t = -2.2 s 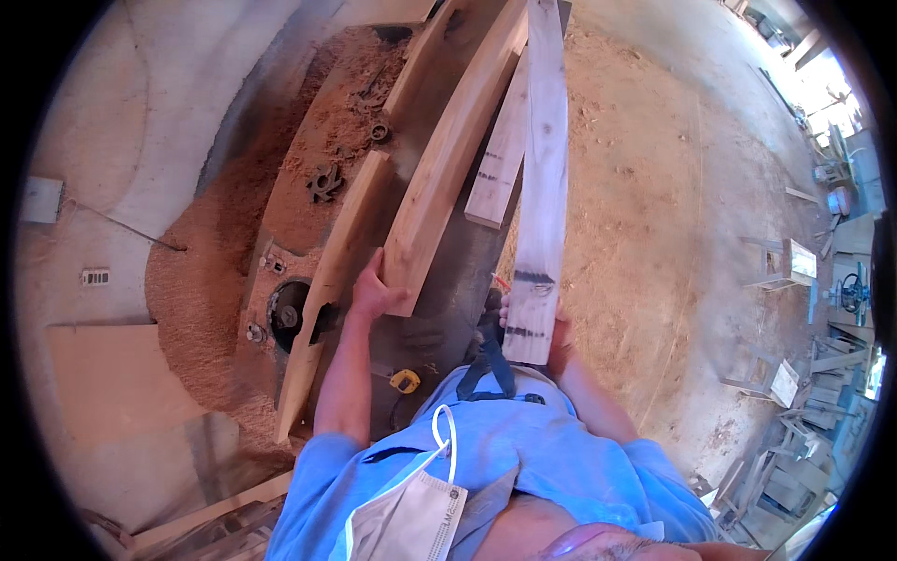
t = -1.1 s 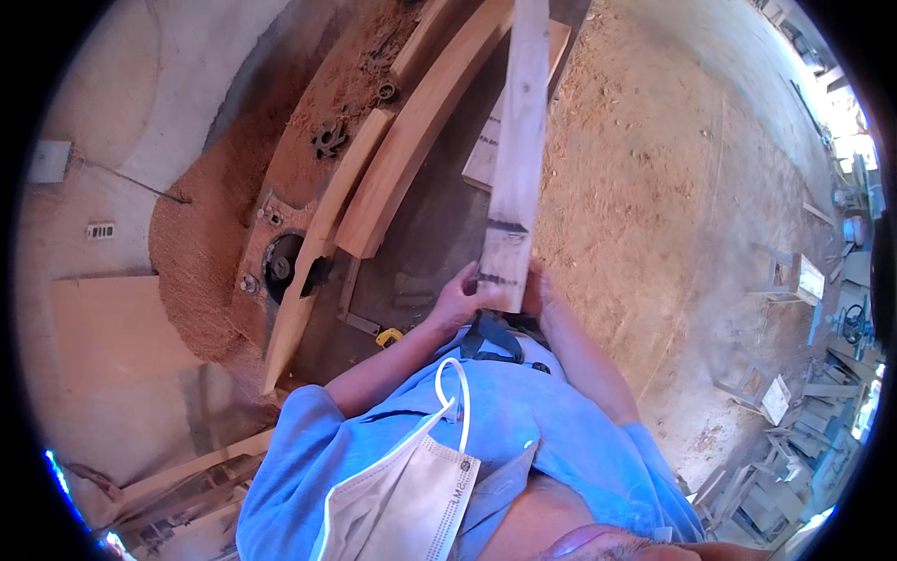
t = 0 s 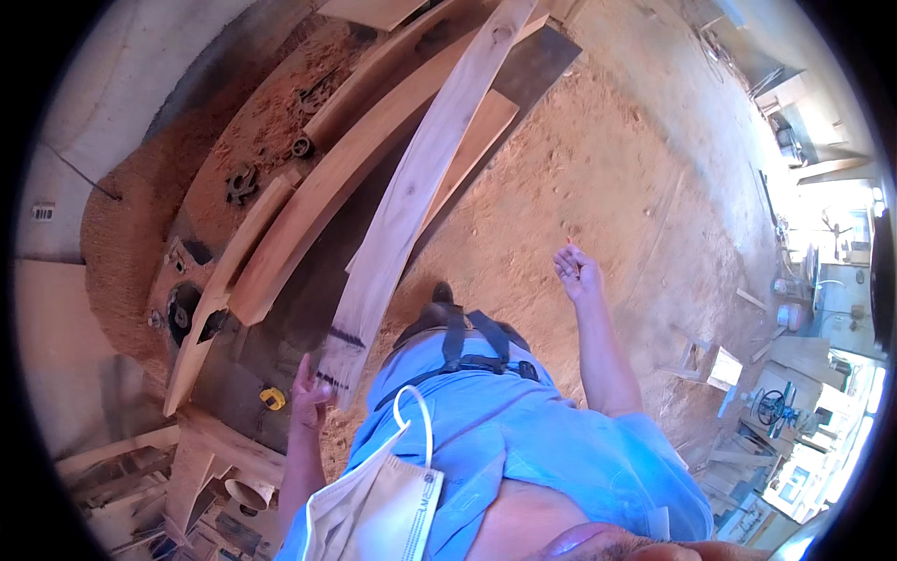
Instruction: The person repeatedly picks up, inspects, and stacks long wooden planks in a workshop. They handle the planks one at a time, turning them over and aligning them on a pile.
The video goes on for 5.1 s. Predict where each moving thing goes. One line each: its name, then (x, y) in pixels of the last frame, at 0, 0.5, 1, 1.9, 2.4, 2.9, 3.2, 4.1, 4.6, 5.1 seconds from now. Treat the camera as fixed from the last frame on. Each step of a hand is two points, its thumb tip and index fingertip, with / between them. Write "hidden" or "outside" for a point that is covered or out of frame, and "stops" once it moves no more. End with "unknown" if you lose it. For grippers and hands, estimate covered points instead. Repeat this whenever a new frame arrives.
long pale plank with black end stripes: (425, 165) (424, 171) (442, 158) (423, 192) (413, 197) (434, 205) (450, 187) (444, 197) (418, 212) (416, 205)
left hand: (328, 391)/(310, 354) (290, 377)/(273, 380) (320, 413)/(320, 408) (274, 385)/(268, 375) (257, 352)/(258, 353) (279, 369)/(276, 374) (285, 386)/(283, 387) (255, 372)/(255, 374) (265, 360)/(269, 359) (265, 356)/(261, 356)
right hand: (573, 248)/(565, 246) (582, 98)/(573, 97) (554, 4)/(549, 2) outside (587, 16)/(583, 18) (573, 26)/(572, 26) (574, 33)/(573, 32) (575, 37)/(579, 37) (566, 30)/(570, 36) (581, 17)/(579, 20)

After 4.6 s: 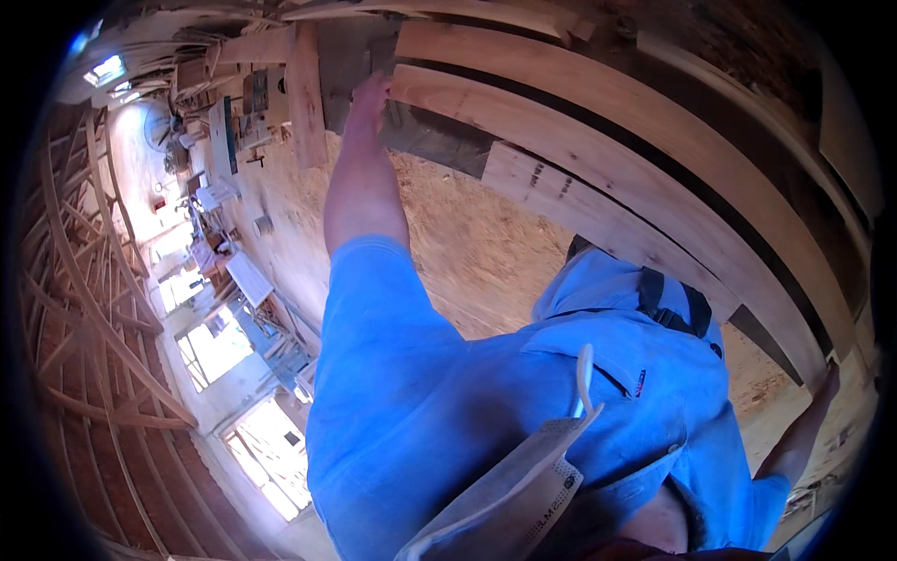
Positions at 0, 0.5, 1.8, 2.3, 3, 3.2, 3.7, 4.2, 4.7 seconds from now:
long pale plank with black end stripes: (624, 171) (628, 170) (692, 177) (730, 178) (717, 166) (716, 173) (701, 185) (678, 211) (656, 211)
left hand: (388, 77)/(394, 78) (392, 75)/(391, 70) (361, 52)/(357, 48) (352, 24)/(347, 17) (352, 18)/(349, 14) (352, 37)/(349, 33) (357, 64)/(358, 61) (376, 66)/(378, 64) (387, 77)/(383, 70)
right hand: (833, 356)/(828, 357) (839, 383)/(838, 378) (870, 344)/(871, 344) unknown

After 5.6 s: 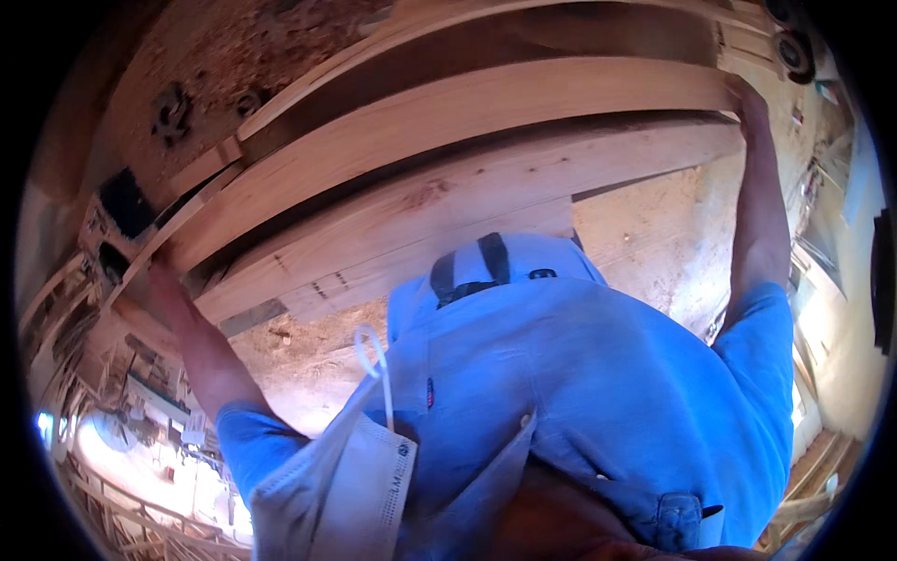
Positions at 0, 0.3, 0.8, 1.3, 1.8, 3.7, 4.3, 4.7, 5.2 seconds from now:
long tan plank with knots: (442, 112) (436, 123) (474, 157) (430, 209) (365, 196) (495, 197) (393, 190) (383, 167) (465, 167)
left hand: (161, 252)/(162, 248) (169, 251)/(165, 255) (161, 323)/(161, 313) (182, 326)/(184, 319) (188, 321)/(187, 311) (167, 307)/(165, 305) (194, 322)/(190, 313) (166, 293)/(163, 296) (166, 285)/(157, 286)
right hand: (730, 76)/(726, 73) (735, 69)/(738, 83) (784, 132)/(781, 124) (748, 141)/(743, 129) (754, 132)/(757, 126) (762, 116)/(764, 124) (765, 119)/(760, 113) (761, 100)/(765, 105) (757, 125)/(760, 117)

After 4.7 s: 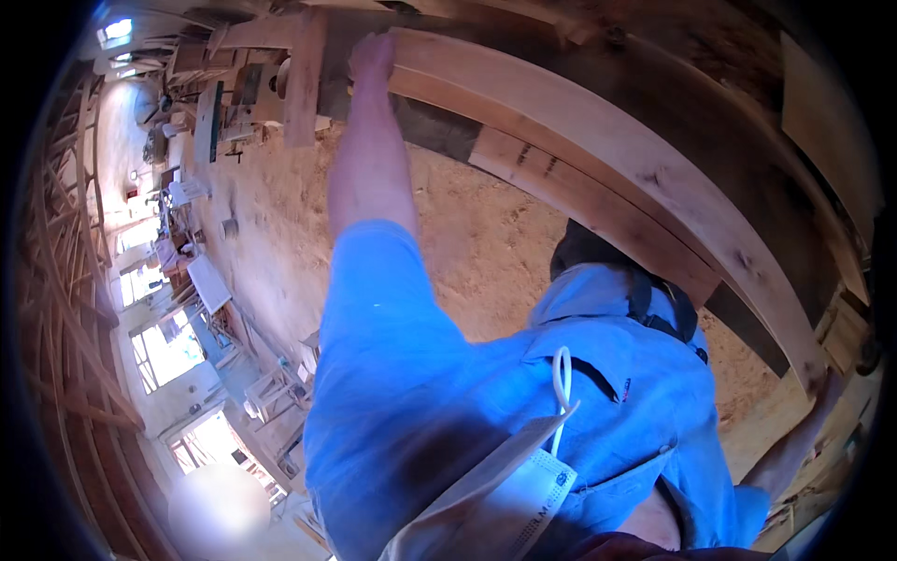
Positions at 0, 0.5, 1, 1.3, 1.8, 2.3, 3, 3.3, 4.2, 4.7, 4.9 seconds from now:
long tan plank with knots: (631, 151) (654, 192) (655, 198) (647, 220) (648, 225) (658, 190) (686, 180) (675, 173) (656, 159) (648, 172) (655, 179)
red pencil: hidden hidden hidden (824, 385) (819, 392) hidden hidden hidden (714, 371) (769, 385) (787, 389)
left hand: (389, 36)/(376, 38) (388, 38)/(375, 33) (388, 34)/(386, 30) (365, 51)/(360, 49) (368, 62)/(358, 60) (420, 21)/(400, 17) (731, 220)/(741, 186) (729, 238)/(735, 199) (805, 312)/(796, 283) (802, 318)/(798, 295) (802, 318)/(797, 295)
right hand: (828, 368)/(828, 375) (816, 379)/(822, 373) (823, 361)/(822, 368) (819, 386)/(821, 384) (809, 399)/(818, 390) (815, 373)/(824, 361) (724, 393)/(724, 389) (645, 375)/(645, 371) (715, 375)/(713, 366) (774, 393)/(773, 389) (791, 405)/(790, 401)

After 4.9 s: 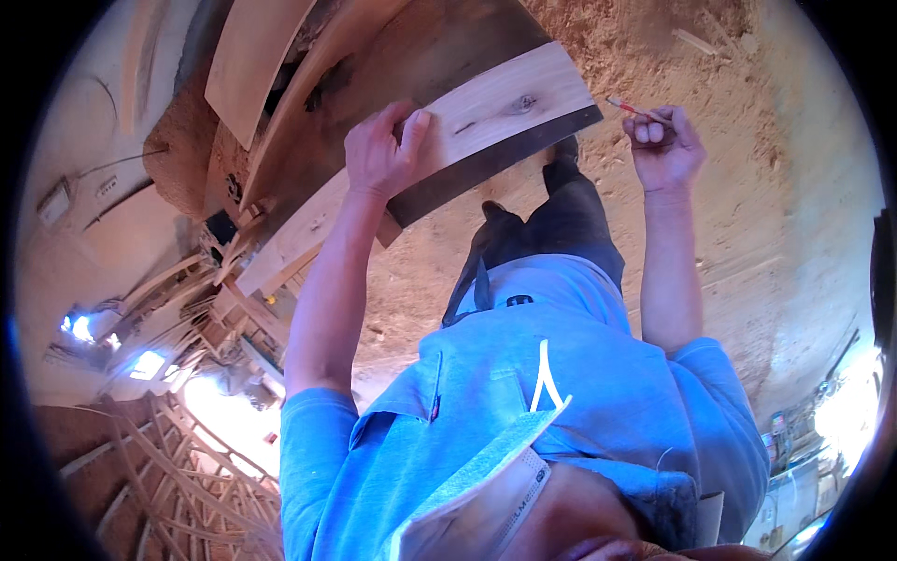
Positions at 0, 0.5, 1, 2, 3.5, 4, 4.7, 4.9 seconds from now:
long tan plank with knots: (376, 171) (379, 147) (343, 127) (343, 127) (378, 123) (400, 132) (436, 100) (427, 94)
red pencil: (639, 114) (640, 117) (589, 132) (413, 211) (262, 247) (259, 243) (256, 236) (260, 234)
left hand: (426, 119)/(412, 112) (402, 174)/(388, 164) (456, 302)/(451, 295) (460, 329)/(458, 320) (270, 290)/(265, 287) (273, 289)/(270, 282) (273, 291)/(273, 286) (276, 303)/(274, 298)
right hand: (683, 112)/(666, 116) (673, 132)/(660, 129) (612, 146)/(597, 131) (414, 218)/(413, 205) (260, 246)/(262, 236) (261, 248)/(263, 231) (267, 241)/(263, 235) (267, 239)/(261, 232)

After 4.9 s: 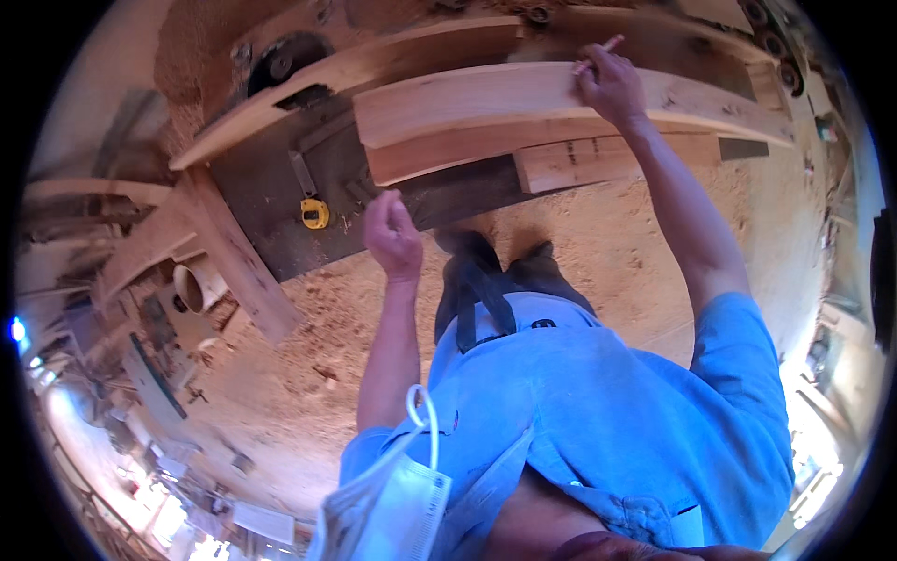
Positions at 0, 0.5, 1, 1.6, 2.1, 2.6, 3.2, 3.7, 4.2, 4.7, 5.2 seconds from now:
long tan plank with knots: (596, 93) (532, 45) (532, 45) (727, 109) (733, 115) (756, 118) (759, 119) (730, 115) (696, 102) (609, 60) (664, 84)
red pencil: (598, 53) (636, 231) (692, 261) (743, 227) (769, 182) (787, 140) (780, 148) hidden hidden hidden hidden
left hand: (399, 203)/(395, 193) (532, 245)/(531, 230) (699, 168)/(707, 151) (751, 124)/(751, 108) (744, 108)/(740, 93) (737, 105)/(729, 91) (733, 105)/(724, 90) (736, 109)/(729, 100) (739, 107)/(732, 98) (754, 184)/(754, 169) (735, 221)/(725, 206)
right hand: (584, 66)/(586, 54) (617, 250)/(626, 238) (684, 261)/(686, 259) (740, 220)/(738, 217) (791, 153)/(784, 146) (785, 134)/(783, 127) (778, 142)/(776, 137) (775, 132)/(770, 124) (777, 118)/(769, 109) (780, 123)/(771, 115) (776, 137)/(772, 131)

